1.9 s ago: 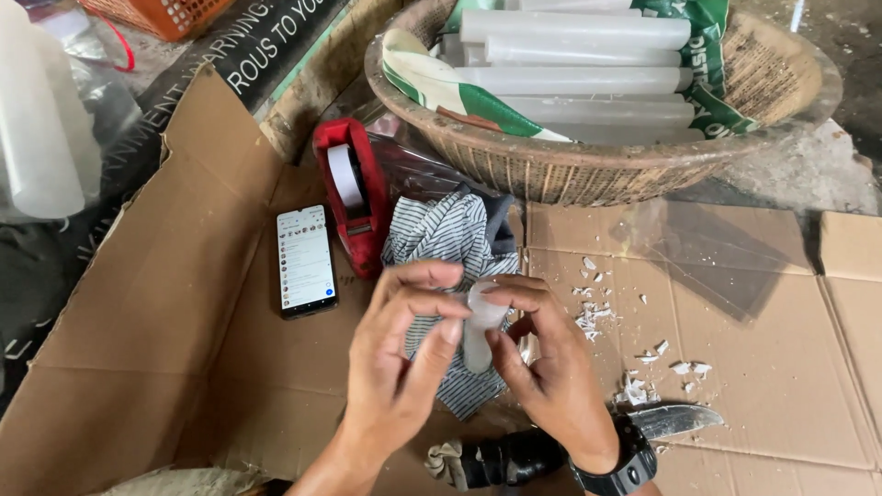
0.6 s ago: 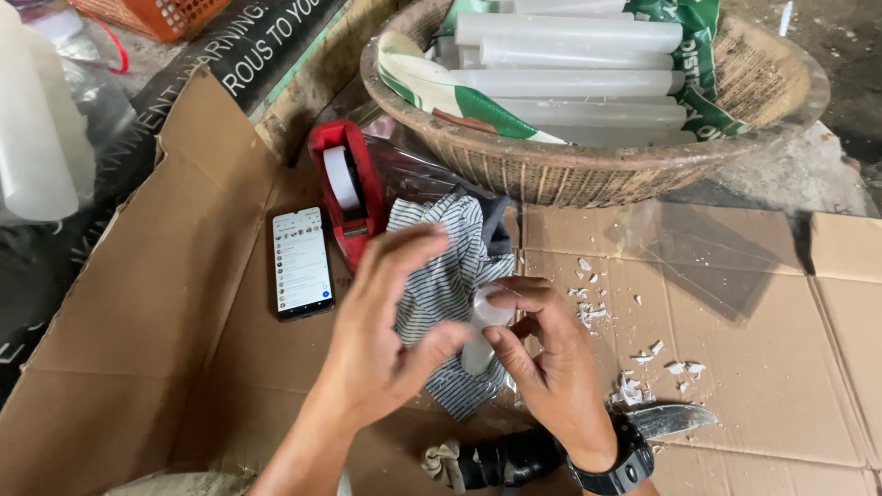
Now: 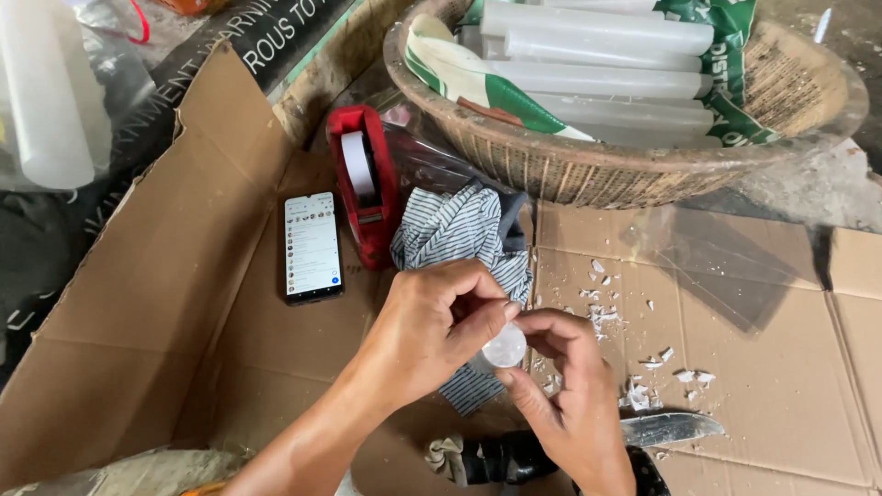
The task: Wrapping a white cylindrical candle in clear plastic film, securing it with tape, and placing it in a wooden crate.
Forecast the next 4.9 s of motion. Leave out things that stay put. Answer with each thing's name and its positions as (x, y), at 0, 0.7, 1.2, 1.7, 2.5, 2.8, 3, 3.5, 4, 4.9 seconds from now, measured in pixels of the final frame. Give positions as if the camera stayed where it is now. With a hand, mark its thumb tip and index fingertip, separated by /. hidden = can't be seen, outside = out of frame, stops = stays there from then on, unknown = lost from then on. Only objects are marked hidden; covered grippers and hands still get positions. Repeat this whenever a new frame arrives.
white cylindrical candle: (502, 346) (522, 331) (520, 333) (563, 365) (531, 393) (504, 344) (516, 320) (508, 331) (500, 323) (498, 325)
left hand: (512, 307)/(497, 322) (536, 420)/(543, 335) (493, 394)/(510, 310) (536, 424)/(535, 402) (554, 465)/(487, 366) (506, 274)/(520, 244) (342, 170)/(322, 167) (356, 192)/(357, 197) (357, 245)/(351, 256) (494, 294)/(508, 291)
right hand: (506, 369)/(527, 322) (536, 346)/(518, 308) (531, 347)/(521, 305) (649, 360)/(591, 313) (625, 393)/(570, 371) (493, 368)/(495, 346) (491, 336)/(484, 284) (501, 330)/(496, 275) (506, 320)/(513, 260) (502, 326)/(502, 264)

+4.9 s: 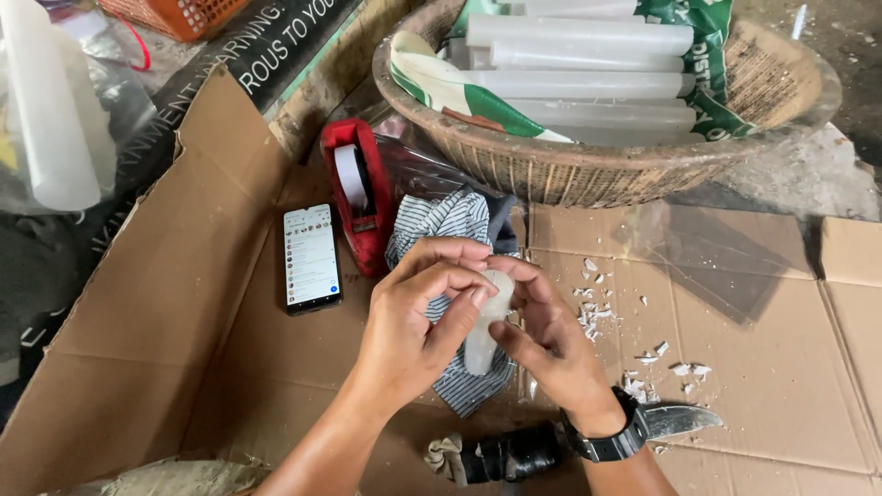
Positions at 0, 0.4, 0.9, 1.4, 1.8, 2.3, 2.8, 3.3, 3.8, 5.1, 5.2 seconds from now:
white cylindrical candle: (487, 321) (493, 324) (479, 337) (471, 350) (493, 352) (490, 341) (489, 339) (496, 338) (486, 329) (493, 329) (494, 331)
left hand: (480, 291)/(493, 287) (488, 293)/(495, 286) (495, 298)/(491, 299) (482, 310)/(472, 331) (461, 362)/(495, 319) (520, 445)/(529, 347) (320, 233)/(321, 227) (354, 209)/(359, 212) (351, 250)/(352, 255) (513, 348)/(492, 299) (499, 319)/(495, 317)
right hand: (493, 323)/(490, 264) (498, 315)/(491, 272) (484, 342)/(496, 307) (473, 366)/(490, 330) (503, 371)/(503, 329) (507, 361)/(499, 315) (492, 350)/(502, 287) (506, 348)/(543, 288) (496, 339)/(506, 297) (500, 352)/(509, 302) (493, 348)/(508, 308)

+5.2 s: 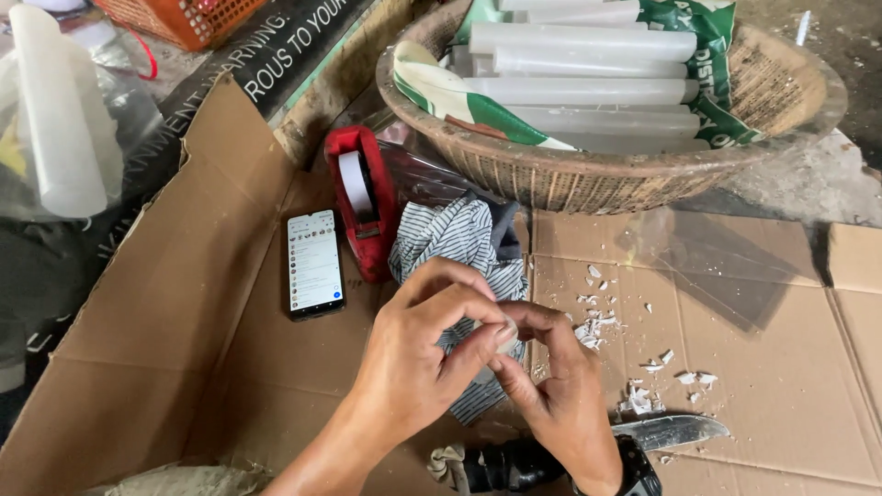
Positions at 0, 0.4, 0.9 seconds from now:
white cylindrical candle: (498, 338) (498, 358) (504, 358)
left hand: (503, 326)/(499, 324) (500, 317)/(476, 338) (471, 368)/(492, 346)
right hand: (496, 354)/(511, 314) (499, 384)/(531, 340) (496, 385)/(492, 339)

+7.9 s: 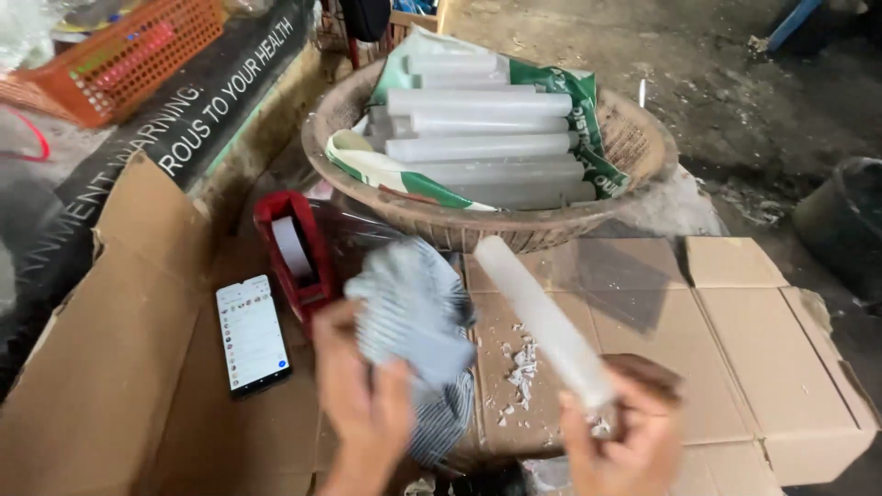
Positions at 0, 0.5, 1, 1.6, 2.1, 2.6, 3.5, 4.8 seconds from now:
white cylindrical candle: (546, 324) (519, 324) (488, 370) (472, 344) (483, 314) (556, 314) (603, 326) (719, 443)
blue and white striped cloth: (413, 338) (409, 346) (434, 341) (414, 344) (451, 362) (460, 354) (411, 331) (411, 342)
left hand: (393, 356)/(401, 333) (368, 356)/(355, 338) (400, 300)/(396, 266) (347, 240)/(388, 249) (485, 347)/(445, 268) (495, 365)/(479, 322) (361, 248)/(309, 245) (641, 393)/(637, 375)
right hand: (569, 400)/(619, 380) (536, 417)/(561, 402) (507, 441)/(517, 390) (502, 390)/(496, 346) (496, 382)/(481, 355) (629, 269)/(616, 261) (705, 288)/(695, 289) (812, 460)/(813, 464)

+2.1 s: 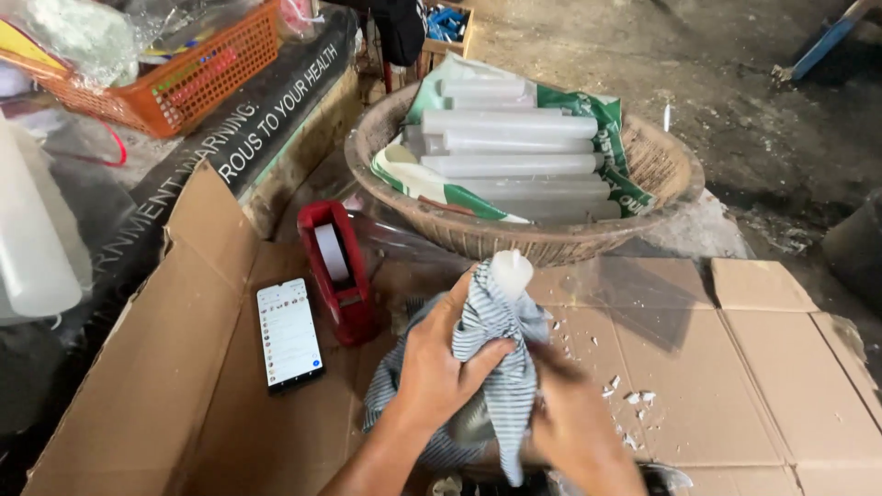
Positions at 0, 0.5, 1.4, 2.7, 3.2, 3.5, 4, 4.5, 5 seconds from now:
white cylindrical candle: (510, 317) (580, 318) (624, 338) (741, 448) outside outside outside (804, 287) (735, 259)
blue and white striped cloth: (475, 365) (485, 358) (438, 336) (443, 348) stops
clear plastic film sheet: (631, 296) (631, 296) (631, 296) (631, 296) (631, 296) (660, 279) (745, 272) (691, 274) (615, 341)
left hand: (512, 346)/(475, 272) (522, 364)/(506, 324) (397, 252)/(350, 248) (663, 393)/(658, 380) (680, 312)/(670, 322) (663, 275)/(639, 265) (715, 286)/(690, 281) (630, 275)/(609, 278) (590, 322)/(562, 338)
right hand: (521, 383)/(506, 357) (651, 278)/(638, 271) (725, 303)/(715, 303) (834, 470)/(836, 475) outside unknown

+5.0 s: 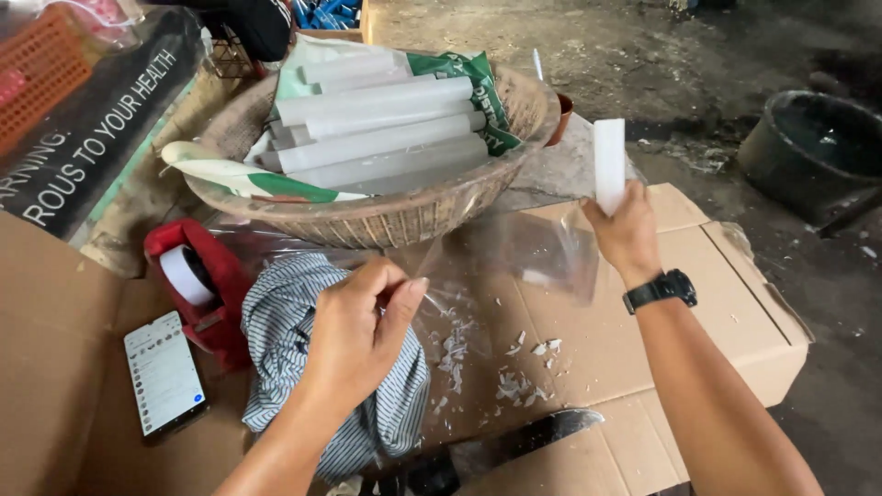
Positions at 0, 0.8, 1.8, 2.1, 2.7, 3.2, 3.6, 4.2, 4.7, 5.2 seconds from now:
white cylindrical candle: (611, 186) (500, 345) (457, 364) (450, 352) (449, 357) (483, 380) (441, 392) (421, 368) (400, 379) (397, 373)
clear plastic film sheet: (462, 296) (445, 411) (450, 375) (455, 368) (457, 369) (507, 380) (472, 384) (452, 370) (426, 383) (414, 382)
left hand: (419, 284)/(400, 307) (400, 424)/(410, 292) (398, 367)/(374, 309) (399, 369)/(365, 313) (397, 367)/(360, 313) (204, 355)/(193, 341) (197, 302)/(203, 312) (183, 367)/(189, 362) (375, 378)/(376, 392) (396, 381)/(407, 368)
right hand: (585, 199)/(617, 191) (460, 404)/(469, 375) (505, 370)/(448, 349) (490, 368)/(453, 336) (465, 383)/(456, 331) (493, 403)/(483, 359) (459, 432)/(442, 371) (438, 396)/(423, 342) (419, 403)/(403, 337) (424, 418)/(430, 326)

